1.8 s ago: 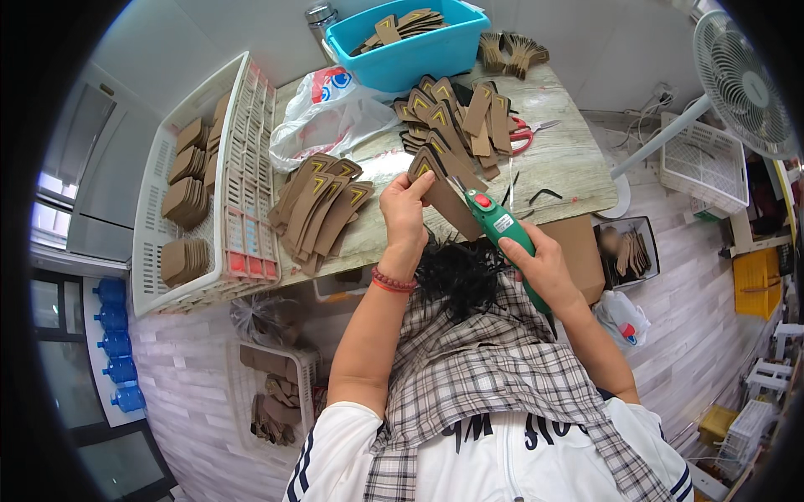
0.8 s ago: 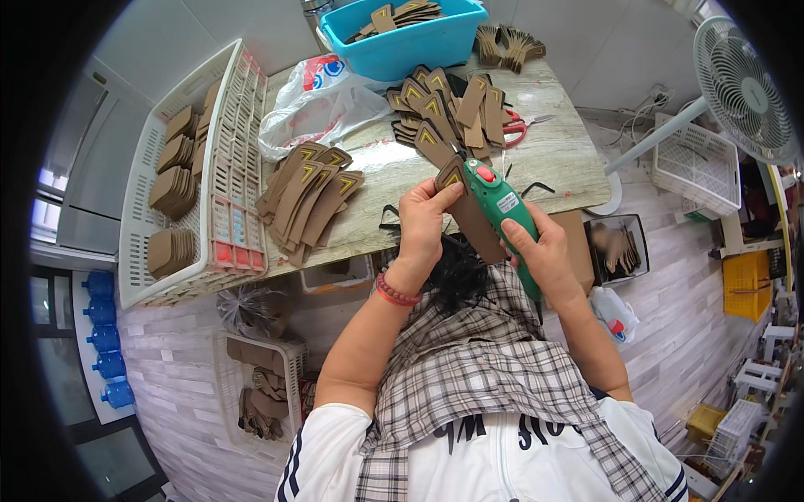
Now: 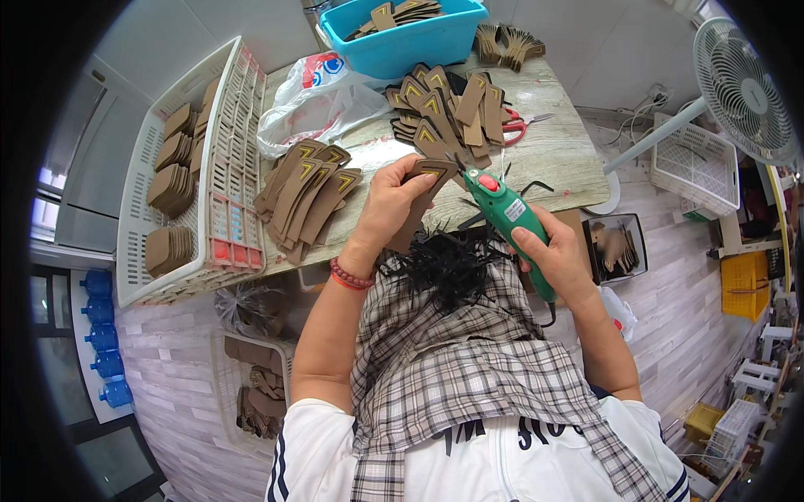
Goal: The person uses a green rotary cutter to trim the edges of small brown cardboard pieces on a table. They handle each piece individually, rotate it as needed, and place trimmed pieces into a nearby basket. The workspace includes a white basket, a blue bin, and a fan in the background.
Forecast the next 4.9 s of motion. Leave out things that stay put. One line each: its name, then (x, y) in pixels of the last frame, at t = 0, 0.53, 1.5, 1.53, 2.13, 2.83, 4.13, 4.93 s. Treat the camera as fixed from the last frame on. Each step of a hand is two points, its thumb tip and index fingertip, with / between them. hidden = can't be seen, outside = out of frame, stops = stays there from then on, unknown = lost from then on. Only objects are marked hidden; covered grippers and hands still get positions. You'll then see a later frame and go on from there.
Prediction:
green electric cutter: (513, 217) (512, 230) (515, 234) (517, 234) (513, 218) (508, 217) (515, 216) (513, 230)
brown piece with yellow chevron: (418, 201) (407, 198) (309, 186) (308, 184) hidden hidden hidden hidden
brown piece with yellow chevron: (437, 147) (437, 147) (437, 147) (437, 147) (444, 152) (453, 176) (437, 209) (408, 197)
left hand: (433, 176)/(438, 173) (430, 193)/(433, 189) (347, 166)/(344, 164) (333, 160)/(326, 157) (429, 144)/(426, 146) (432, 149)/(432, 151) (441, 178)/(443, 177) (427, 186)/(428, 185)
right hand: (513, 232)/(510, 214) (518, 248)/(513, 224) (519, 249)/(515, 230) (521, 251)/(516, 232) (515, 231)/(513, 224) (507, 229)/(507, 213) (516, 231)/(513, 215) (517, 250)/(516, 225)

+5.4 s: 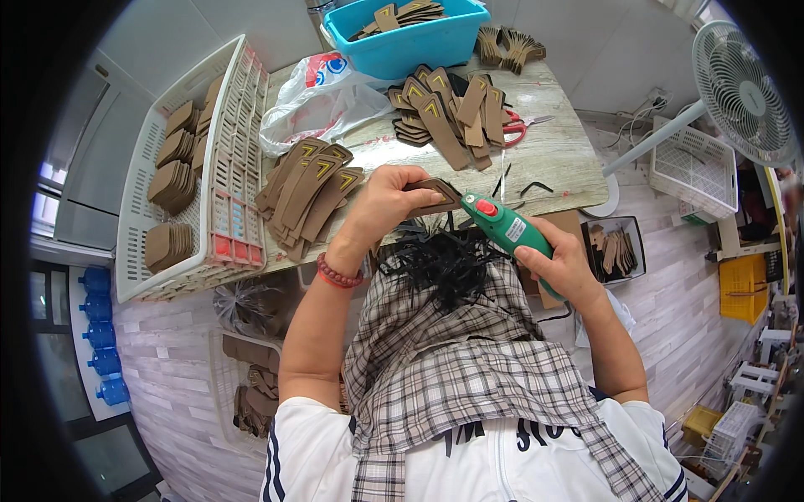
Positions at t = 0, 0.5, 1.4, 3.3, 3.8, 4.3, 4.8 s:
green electric cutter: (511, 232) (510, 218) (496, 202) (510, 216) (505, 224) (498, 214) (531, 229)
brown piece with yellow chevron: (412, 201) (319, 175) hidden hidden hidden hidden hidden
brown piece with yellow chevron: (442, 133) (442, 133) (438, 156) (411, 187) (406, 192) (309, 184) hidden
left hand: (436, 197)/(438, 197) (348, 165)/(354, 164) (420, 137)/(421, 134) (429, 179)/(433, 173) (429, 194)/(432, 191) (344, 170)/(345, 164) (480, 98)/(461, 74)
right hand: (517, 252)/(515, 225) (513, 233)/(509, 215) (497, 213)/(496, 202) (514, 233)/(511, 211) (511, 244)/(509, 217) (501, 231)/(500, 210) (531, 238)/(530, 226)

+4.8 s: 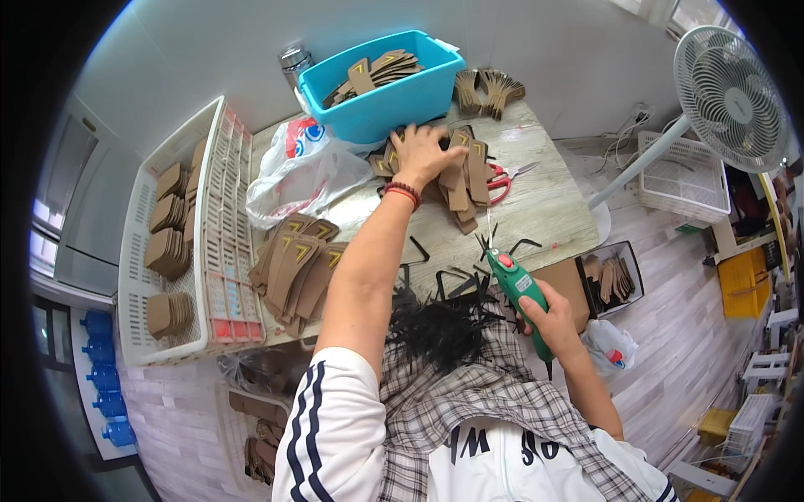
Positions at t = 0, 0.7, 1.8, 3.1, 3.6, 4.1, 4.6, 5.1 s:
green electric cutter: (521, 289) (526, 292) (499, 290) (506, 304) (505, 307) (479, 293) (500, 290) (490, 291)
brown piece with yellow chevron: hidden hidden (450, 260) (406, 280) (404, 285) (356, 276) hidden hidden
brown piece with yellow chevron: hidden hidden hidden (408, 245) (408, 245) (408, 245) (408, 245) (426, 260)
pile of black-edged brown pieces: (436, 166) (437, 213) (429, 226) stops
left hand: (463, 154)/(442, 128) (456, 182)/(436, 179) (436, 245)/(439, 242) (414, 267)/(418, 262) (419, 277)/(423, 273) (372, 268)/(375, 266) (408, 220)/(385, 206) (408, 230)/(406, 222)
right hand: (521, 300)/(521, 285) (527, 301)/(524, 291) (498, 306)/(499, 285) (511, 324)/(507, 295) (513, 329)/(508, 296) (486, 314)/(484, 286) (503, 305)/(501, 295) (490, 308)/(494, 284)

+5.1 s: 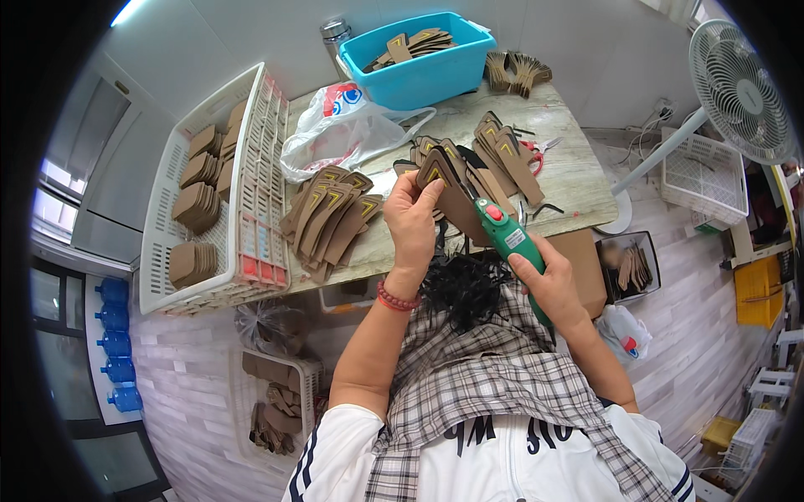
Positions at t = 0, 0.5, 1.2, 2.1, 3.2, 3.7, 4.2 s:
brown piece with yellow chevron: (455, 201) (464, 209) (469, 248) (432, 228) (415, 232) hidden hidden
left hand: (438, 180)/(436, 173) (455, 190)/(449, 182) (467, 218)/(463, 208) (447, 210)/(449, 201) (443, 239)/(448, 231) (364, 175)/(348, 170) (384, 163)/(380, 164)

